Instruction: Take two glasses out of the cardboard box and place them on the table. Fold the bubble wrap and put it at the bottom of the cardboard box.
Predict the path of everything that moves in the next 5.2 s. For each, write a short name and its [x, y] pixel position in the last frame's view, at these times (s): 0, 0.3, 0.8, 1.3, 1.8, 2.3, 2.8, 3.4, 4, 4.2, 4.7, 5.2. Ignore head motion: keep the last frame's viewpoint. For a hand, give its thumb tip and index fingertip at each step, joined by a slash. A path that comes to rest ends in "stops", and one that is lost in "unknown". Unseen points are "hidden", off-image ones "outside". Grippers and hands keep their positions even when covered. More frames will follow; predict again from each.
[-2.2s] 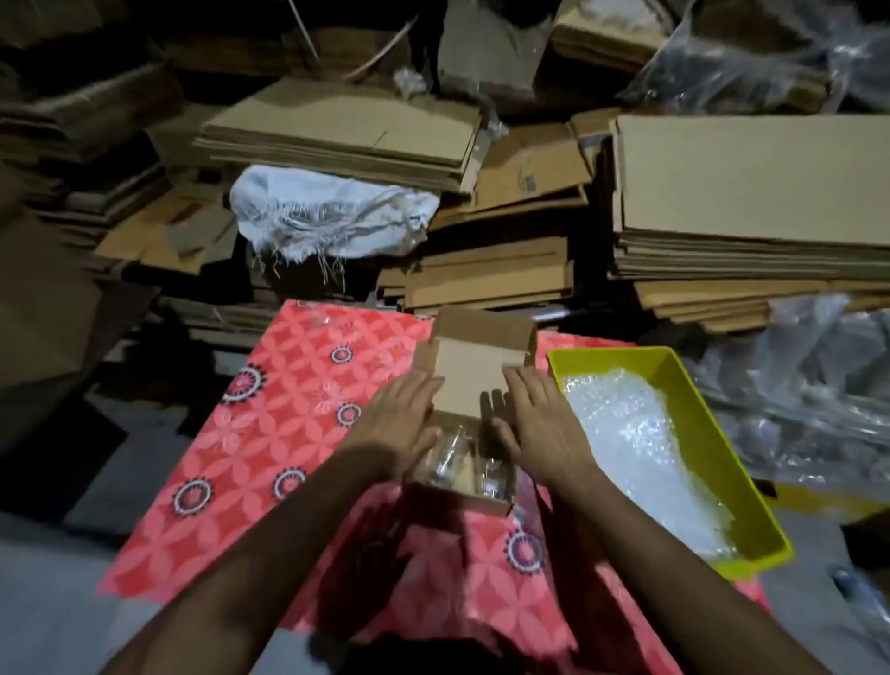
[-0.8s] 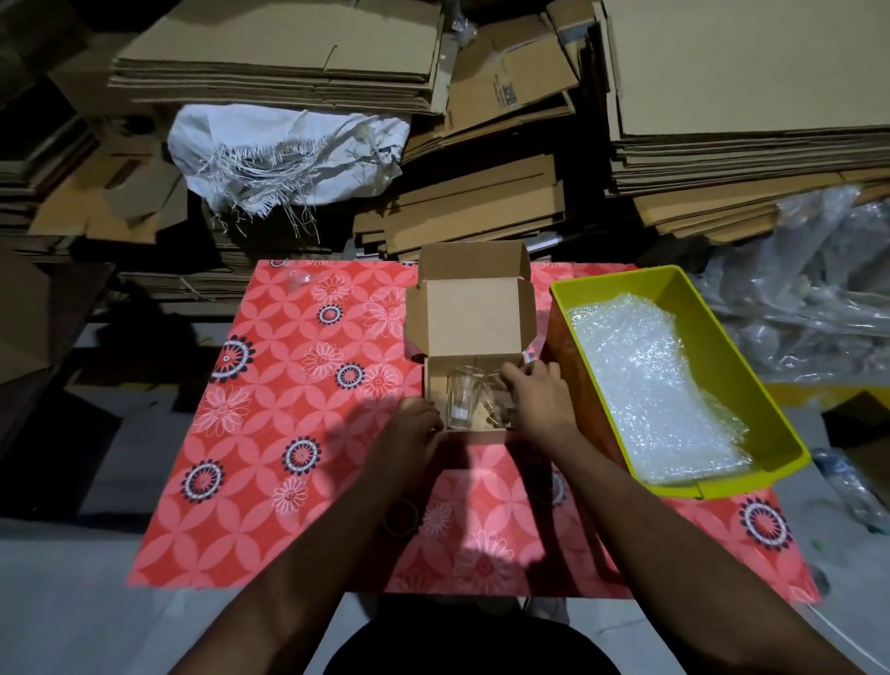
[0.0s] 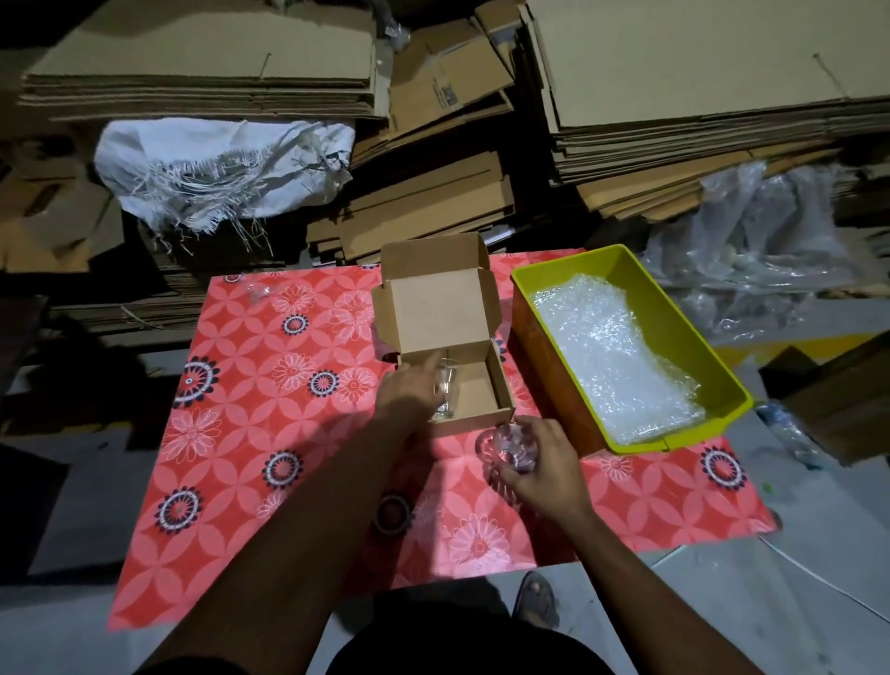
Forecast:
clear stemmed glass: [509, 445] [516, 439] [501, 438] [352, 389] [342, 387] [353, 394] stops
clear stemmed glass: [441, 391] [441, 392] [410, 416] [309, 446] [319, 442] [328, 444] stops
bubble wrap sheet: hidden hidden hidden hidden hidden hidden [604, 356] [513, 343] [426, 388] [418, 391] [407, 362] [429, 326]
left hand: [446, 390]/[436, 352] [448, 389]/[431, 372] [408, 421]/[391, 429] [314, 465]/[296, 470] [333, 463]/[308, 428] [437, 417]/[434, 402] [516, 402]/[514, 389] [472, 329]/[494, 344] [385, 355]/[391, 349] [373, 337]/[376, 335] [384, 332]/[384, 317] [403, 323]/[407, 306]
right hand: [496, 470]/[515, 421] [502, 461]/[511, 407] [475, 463]/[479, 412] [348, 414]/[346, 363] [360, 404]/[335, 349] [486, 357]/[477, 327] [612, 374]/[611, 372] [502, 389]/[499, 387] [470, 360]/[463, 371] [451, 334]/[421, 367] [436, 309]/[428, 293] [451, 292]/[436, 290]

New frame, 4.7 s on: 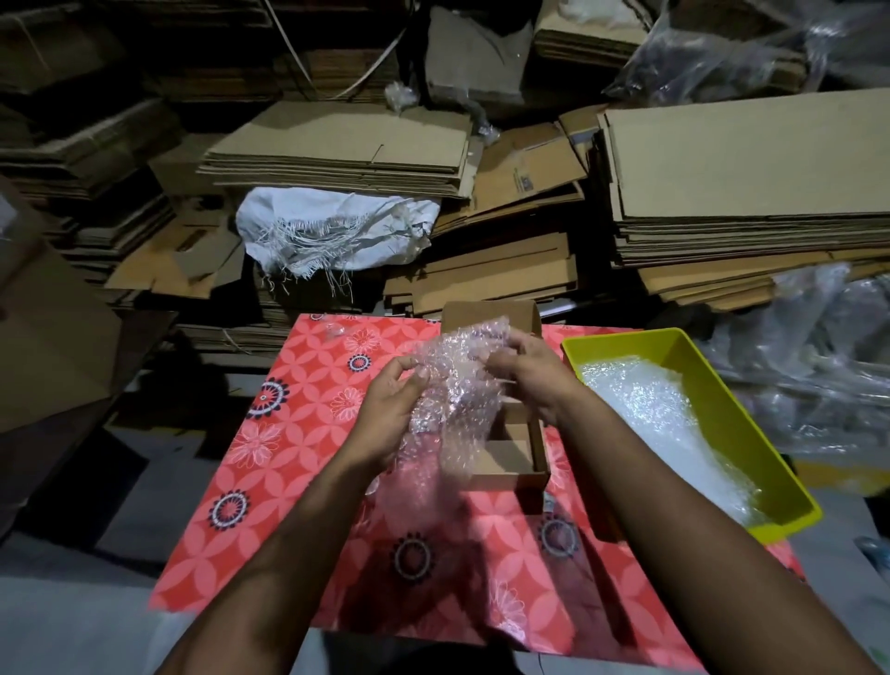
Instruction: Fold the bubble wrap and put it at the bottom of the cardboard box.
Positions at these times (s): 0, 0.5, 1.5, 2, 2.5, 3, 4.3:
bubble wrap sheet: [448, 404] [471, 372] [481, 367] [495, 344] [492, 350] [495, 332] [495, 376]
left hand: [431, 373]/[434, 361] [449, 368]/[454, 353] [440, 297]/[448, 293] [468, 315]/[468, 316] [479, 323]/[469, 341] [478, 343]/[469, 330] [471, 367]/[473, 348]
right hand: [481, 360]/[476, 344] [493, 345]/[479, 340] [527, 305]/[518, 297] [524, 303]/[534, 263] [521, 330]/[516, 333] [517, 353]/[514, 319] [516, 381]/[518, 369]

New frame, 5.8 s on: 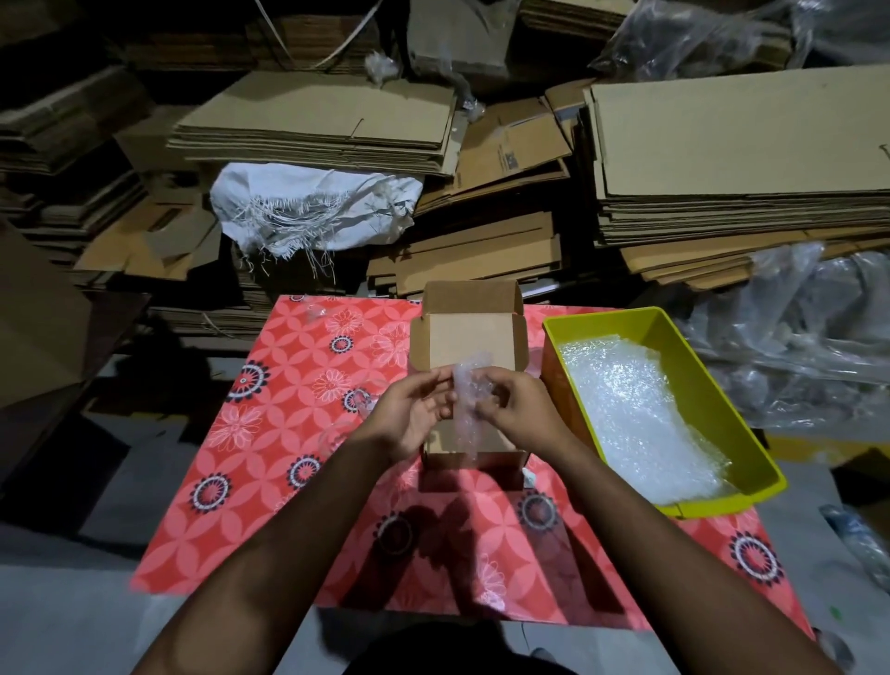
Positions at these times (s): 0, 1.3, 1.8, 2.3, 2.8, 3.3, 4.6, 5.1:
bubble wrap sheet: [469, 404] [469, 402] [469, 400] [470, 410] [472, 411] [472, 432] [476, 431] [495, 431]
left hand: [437, 376]/[464, 378] [420, 395]/[409, 388] [419, 396]/[402, 380] [429, 407]/[414, 392] [452, 431]/[453, 429] [447, 434]/[439, 432] [441, 411]/[433, 425] [481, 455]/[476, 411]
right hand: [472, 406]/[467, 379] [512, 390]/[527, 373] [509, 385]/[521, 396] [518, 390]/[530, 388] [487, 440]/[489, 435] [491, 433]/[491, 418] [519, 432]/[517, 413] [629, 409]/[643, 396]

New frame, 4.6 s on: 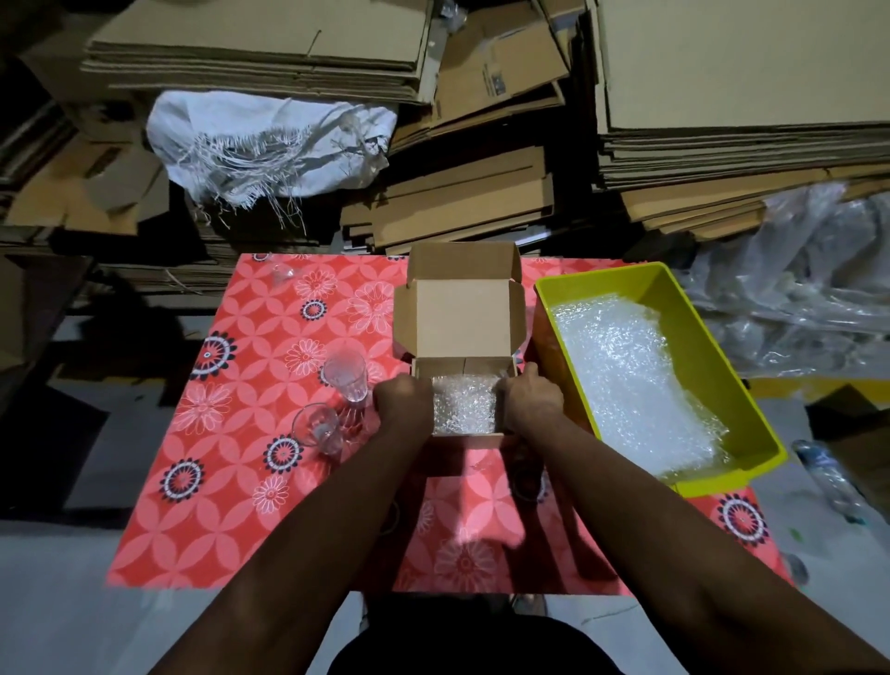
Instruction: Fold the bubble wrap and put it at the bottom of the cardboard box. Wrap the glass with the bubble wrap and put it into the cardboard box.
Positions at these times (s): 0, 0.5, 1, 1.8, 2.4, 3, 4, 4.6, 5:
bubble wrap sheet: hidden [622, 383] [638, 360] [506, 374] [465, 375] [463, 413] [464, 396] [459, 399] [459, 403]
left hand: [425, 385]/[417, 400] [468, 435]/[463, 386] [501, 431]/[481, 382] [485, 349]/[494, 337] [410, 361]/[416, 353] [387, 331]/[414, 312] [433, 405]/[433, 388] [433, 409]/[438, 398] [424, 415]/[435, 397]
right hand: [509, 404]/[506, 382] [626, 379]/[641, 364] [646, 372]/[645, 364] [552, 345]/[529, 356] [504, 357]/[496, 362] [522, 372]/[504, 377] [495, 396]/[489, 387] [485, 422]/[467, 400] [482, 414]/[461, 391]

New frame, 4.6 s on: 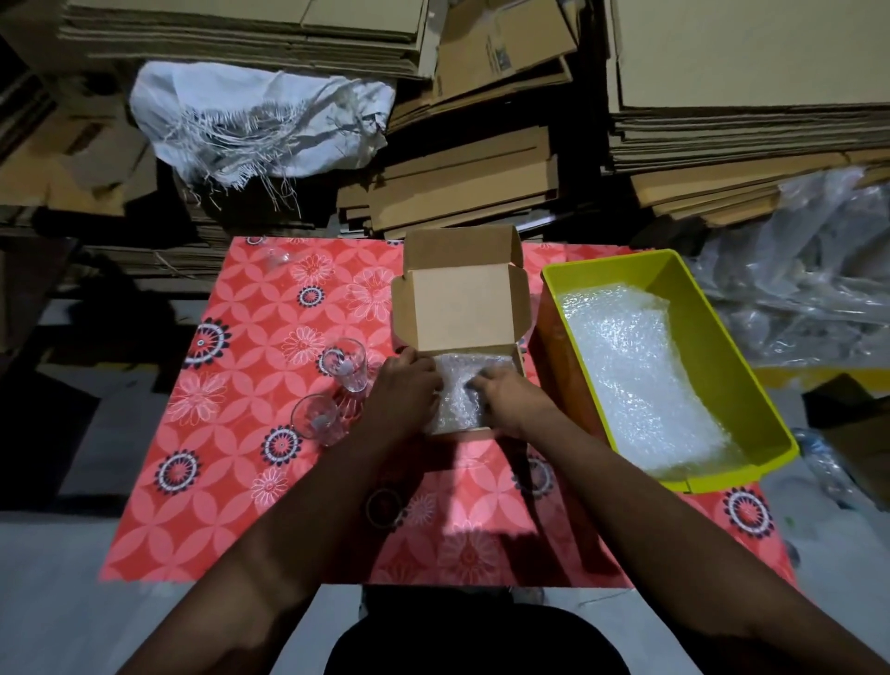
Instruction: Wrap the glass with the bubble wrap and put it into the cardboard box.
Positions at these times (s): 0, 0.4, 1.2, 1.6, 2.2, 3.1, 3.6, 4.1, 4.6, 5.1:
bubble wrap sheet: [463, 390] [463, 393] [466, 393] [470, 396] [481, 433] stops
bubble wrap sheet: hidden hidden hidden hidden [623, 368] [531, 369] [488, 357] [490, 356] [491, 359] [480, 354]
left hand: [437, 401]/[442, 388] [427, 406]/[438, 387] [441, 415]/[432, 404] [435, 443]/[433, 434] [479, 416]/[487, 380] [519, 358]/[525, 361] [440, 348]/[453, 360] [407, 354]/[418, 350] [408, 351]/[409, 334] [467, 384]/[478, 344]
right hand: [490, 413]/[471, 391] [486, 405]/[464, 381] [493, 399]/[489, 393] [501, 428]/[506, 425] [629, 386]/[649, 373] [576, 388]/[578, 371] [543, 363]/[541, 358] [545, 374]/[550, 372] [533, 370]/[546, 343] [507, 345]/[507, 269]

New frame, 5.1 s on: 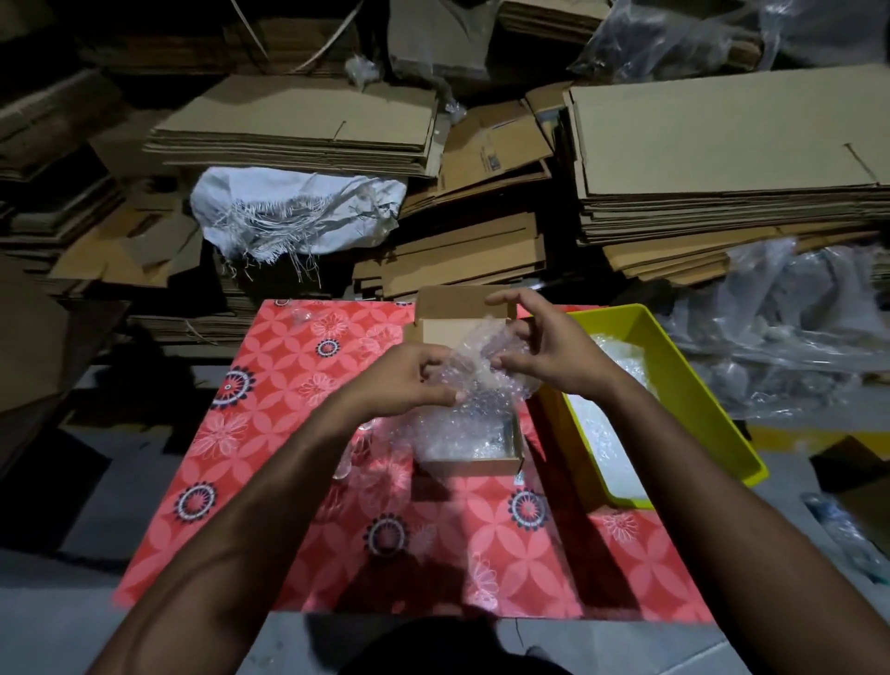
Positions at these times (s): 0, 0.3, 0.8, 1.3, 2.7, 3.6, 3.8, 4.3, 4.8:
bubble wrap sheet: [473, 379] [470, 383] [482, 396] [478, 393] [459, 395] [452, 419] [456, 410] [434, 413] [403, 441]
left hand: [460, 397]/[469, 366] [469, 378]/[457, 367] [433, 372]/[444, 365] [453, 392]/[436, 371] [454, 412]/[445, 402] [440, 403]/[447, 409] [440, 414]/[434, 400] [407, 411]/[417, 399] [370, 447]/[361, 434]
right hand: [492, 362]/[490, 302] [484, 399]/[488, 393] [514, 384]/[502, 375] [528, 349]/[505, 359] [469, 415]/[480, 416] [457, 424]/[462, 423] [455, 424]/[459, 411] [453, 405]/[439, 402] [403, 438]/[400, 421]

